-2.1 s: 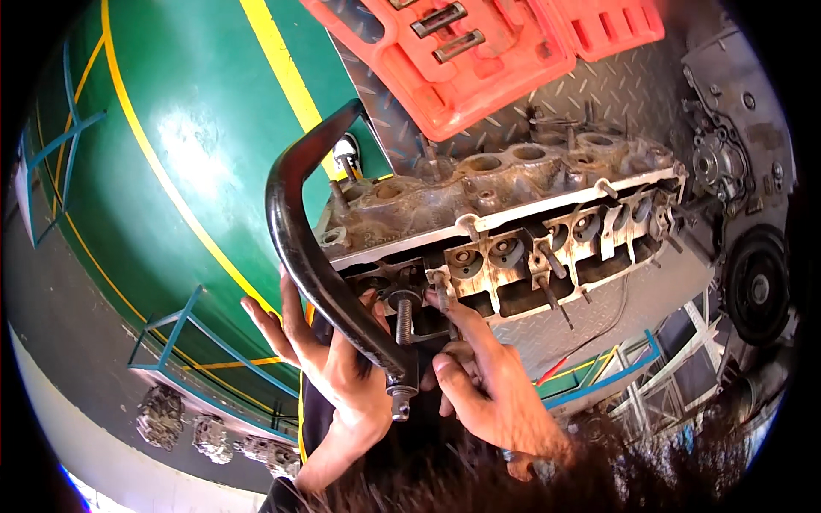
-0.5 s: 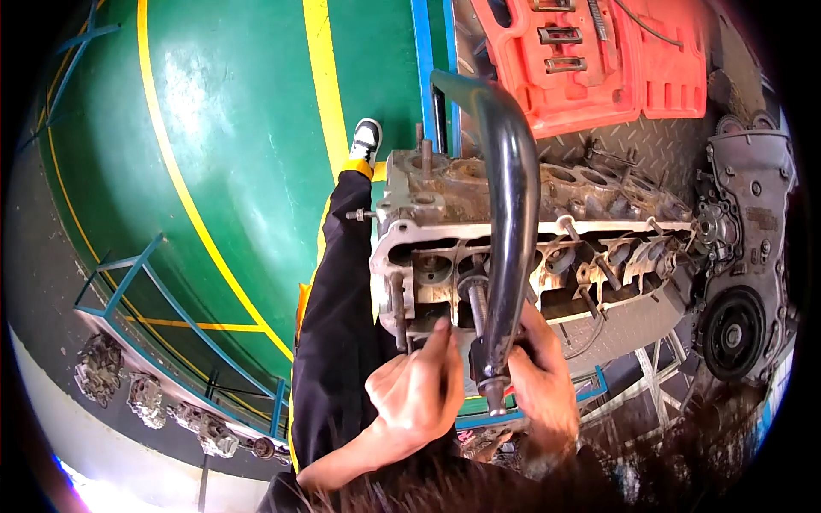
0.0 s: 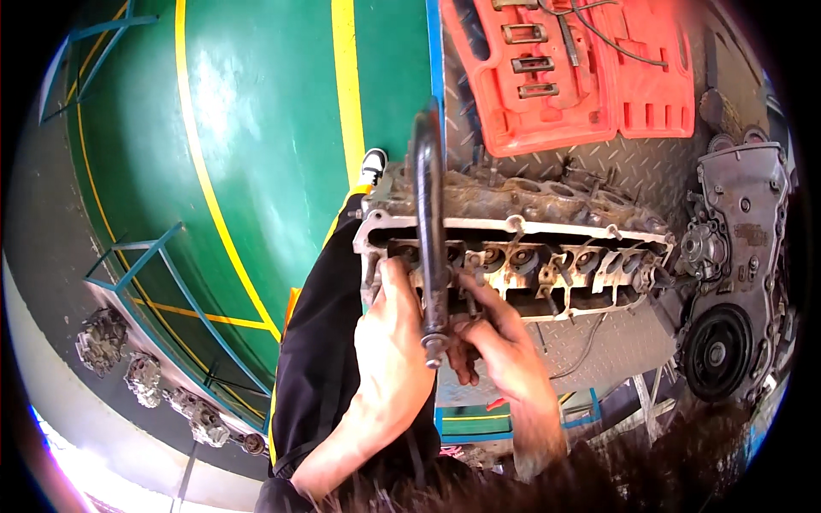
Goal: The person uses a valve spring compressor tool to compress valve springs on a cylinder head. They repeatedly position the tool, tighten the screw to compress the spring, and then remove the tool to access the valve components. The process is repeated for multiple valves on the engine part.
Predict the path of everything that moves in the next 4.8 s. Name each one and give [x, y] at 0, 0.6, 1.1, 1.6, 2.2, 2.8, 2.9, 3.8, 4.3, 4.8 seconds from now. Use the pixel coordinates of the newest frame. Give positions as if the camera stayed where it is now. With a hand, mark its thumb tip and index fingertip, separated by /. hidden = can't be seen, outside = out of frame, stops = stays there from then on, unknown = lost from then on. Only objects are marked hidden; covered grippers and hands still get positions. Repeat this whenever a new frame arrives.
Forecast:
left hand: [430, 307]/[412, 283] [419, 311]/[415, 272] [420, 312]/[417, 273] [443, 321]/[415, 278] [437, 335]/[416, 278] [437, 315]/[417, 284] [438, 312]/[417, 284] [422, 347]/[409, 309] [410, 352]/[407, 309] [408, 347]/[404, 311]
right hand: [463, 323]/[452, 272] [455, 338]/[432, 286] [457, 337]/[433, 280] [450, 348]/[441, 289] [445, 340]/[433, 312] [442, 334]/[437, 295] [440, 337]/[435, 298] [443, 328]/[437, 305] [443, 323]/[438, 312] [437, 330]/[437, 295]

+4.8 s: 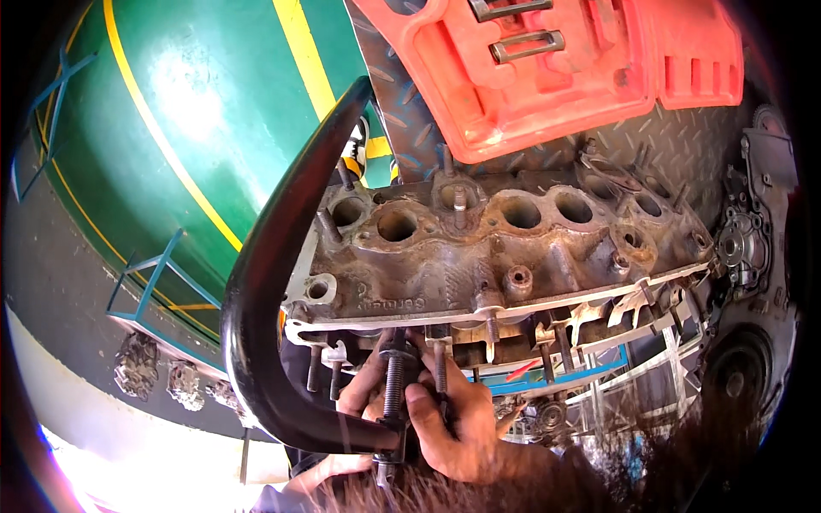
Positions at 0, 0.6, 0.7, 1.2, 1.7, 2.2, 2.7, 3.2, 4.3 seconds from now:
metal engine valve: hidden hidden hidden hidden hidden hidden hidden [552, 297] [318, 363]
left hand: [390, 396]/[390, 339] [384, 387]/[394, 336] [385, 386]/[397, 334] [386, 382]/[400, 333] [391, 380]/[409, 335] [391, 399]/[415, 355] [234, 372]/[254, 345] [184, 220]/[201, 200] [283, 389]/[288, 405]
right hand: [412, 394]/[413, 346] [400, 399]/[413, 349] [401, 399]/[418, 352] [402, 380]/[414, 334] [405, 384]/[409, 337] [411, 385]/[416, 336] [522, 406]/[514, 373] [508, 355]/[518, 345] [372, 406]/[412, 395]

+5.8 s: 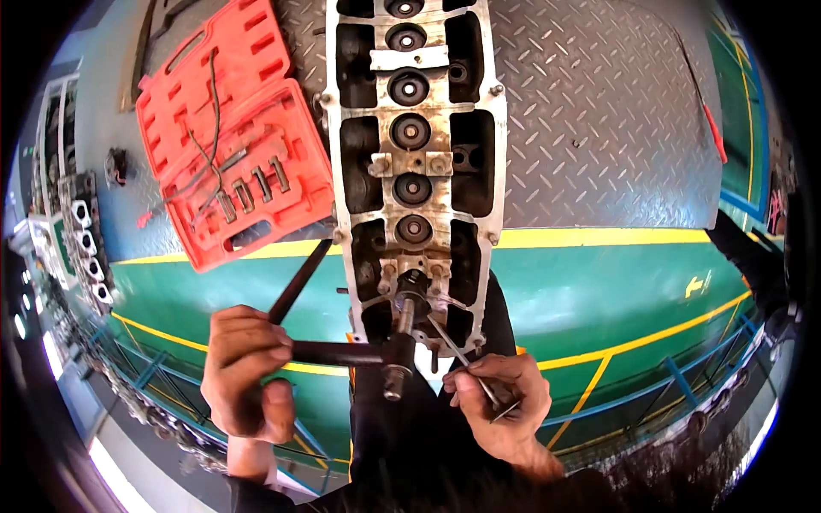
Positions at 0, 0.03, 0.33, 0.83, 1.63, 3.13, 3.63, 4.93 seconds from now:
metal engine valve: [467, 363] [460, 360] [452, 352] [441, 335] [434, 334] hidden [498, 121] [498, 121]
flexible magnetic pickup tool with red handle: [209, 160] [209, 160] [209, 160] [209, 160] [209, 160] [217, 156] [125, 301] [232, 344]
left hand: [283, 371]/[268, 341] [287, 364]/[278, 338] [333, 357]/[354, 317] [333, 393]/[350, 324] [335, 396]/[354, 323] [215, 161]/[206, 152] [106, 291]/[119, 282] [252, 344]/[278, 318]
right hand: [457, 384]/[478, 365] [456, 381]/[474, 364] [450, 390]/[468, 380] [425, 386]/[440, 379] [419, 365]/[434, 363] [550, 211]/[550, 190] [491, 343]/[497, 323] [464, 340]/[474, 326]

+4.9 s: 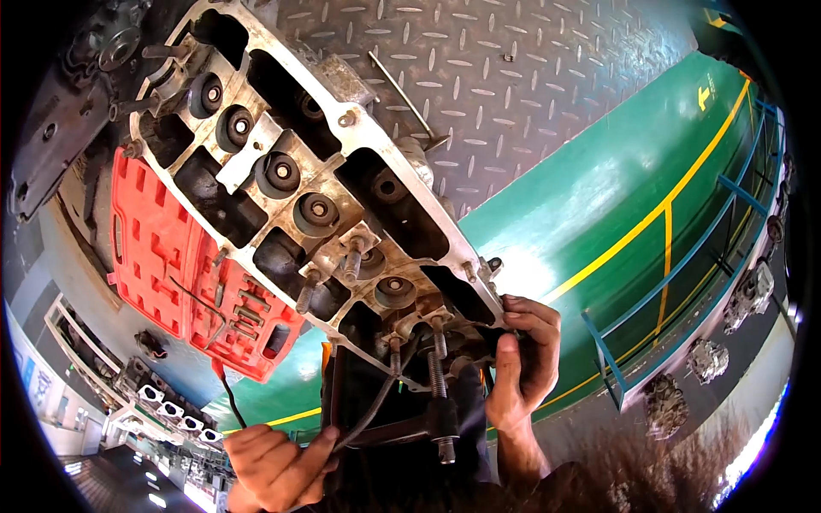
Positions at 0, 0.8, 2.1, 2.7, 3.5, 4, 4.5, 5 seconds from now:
flexible magnetic pickup tool with red handle: [308, 462] outside [264, 318] stops
left hand: [325, 448]/[327, 427] outside/[267, 509] [376, 469]/[389, 457] [378, 379]/[390, 363] [350, 343]/[319, 337] [370, 346]/[352, 331] [367, 333]/[366, 322] [369, 331]/[363, 310]
right hand: [506, 338]/[509, 320] [423, 439]/[389, 415] [406, 472]/[422, 462] [437, 428]/[442, 370] [427, 405]/[432, 356] [432, 405]/[424, 348] [435, 408]/[414, 341] [448, 423]/[447, 375]

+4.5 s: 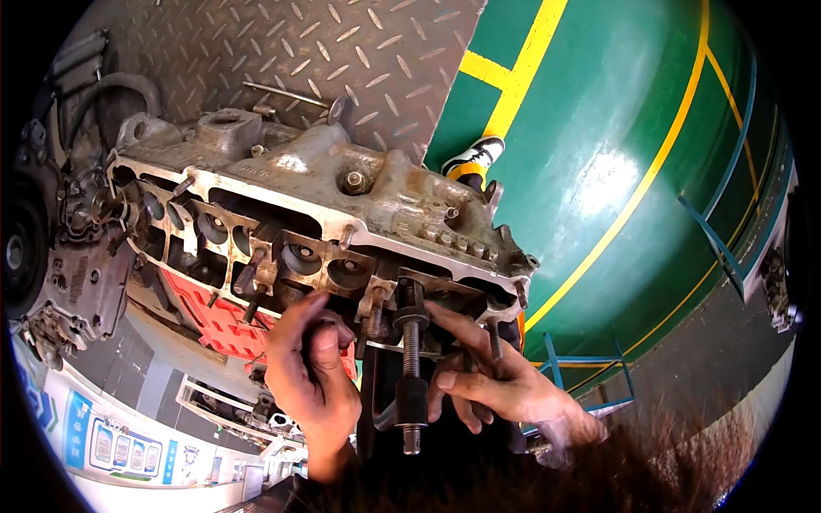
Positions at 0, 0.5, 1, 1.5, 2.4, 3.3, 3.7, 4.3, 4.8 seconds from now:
left hand: [321, 323]/[327, 312] [332, 319]/[323, 301] [334, 332]/[322, 312] [359, 336]/[345, 320] [352, 319]/[342, 303] [397, 319]/[375, 308] [385, 316]/[372, 302] [384, 313]/[372, 298] [391, 308]/[375, 293]
right hand: [445, 383]/[427, 308] [479, 394]/[466, 339] [459, 405]/[440, 330] [443, 390]/[438, 312] [470, 381]/[466, 324] [461, 378]/[422, 315] [441, 389]/[427, 318] [458, 377]/[454, 337] [437, 404]/[436, 307]

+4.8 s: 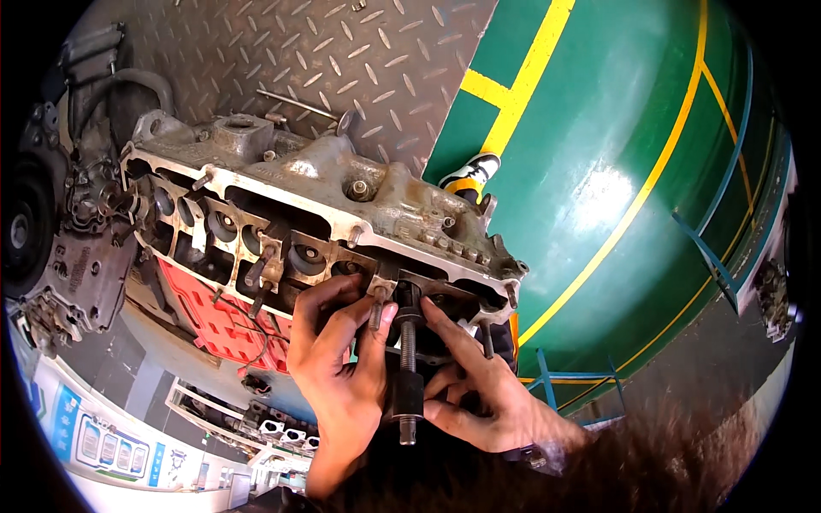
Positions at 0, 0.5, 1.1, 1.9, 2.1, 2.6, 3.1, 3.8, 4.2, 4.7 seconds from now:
left hand: [389, 311]/[375, 297] [386, 310]/[367, 301] [391, 305]/[379, 292] [381, 310]/[370, 300] [378, 305]/[370, 295] [387, 305]/[372, 301] [387, 312]/[373, 303] [395, 333]/[384, 303] [392, 342]/[384, 306] [389, 341]/[382, 314]
right hand: [432, 404]/[431, 312] [511, 399]/[506, 364] [478, 371]/[450, 312] [395, 388]/[417, 316] [392, 376]/[416, 304] [389, 370]/[397, 309] [389, 361]/[392, 310] [399, 368]/[396, 311] [400, 369]/[400, 315] [407, 357]/[396, 314]

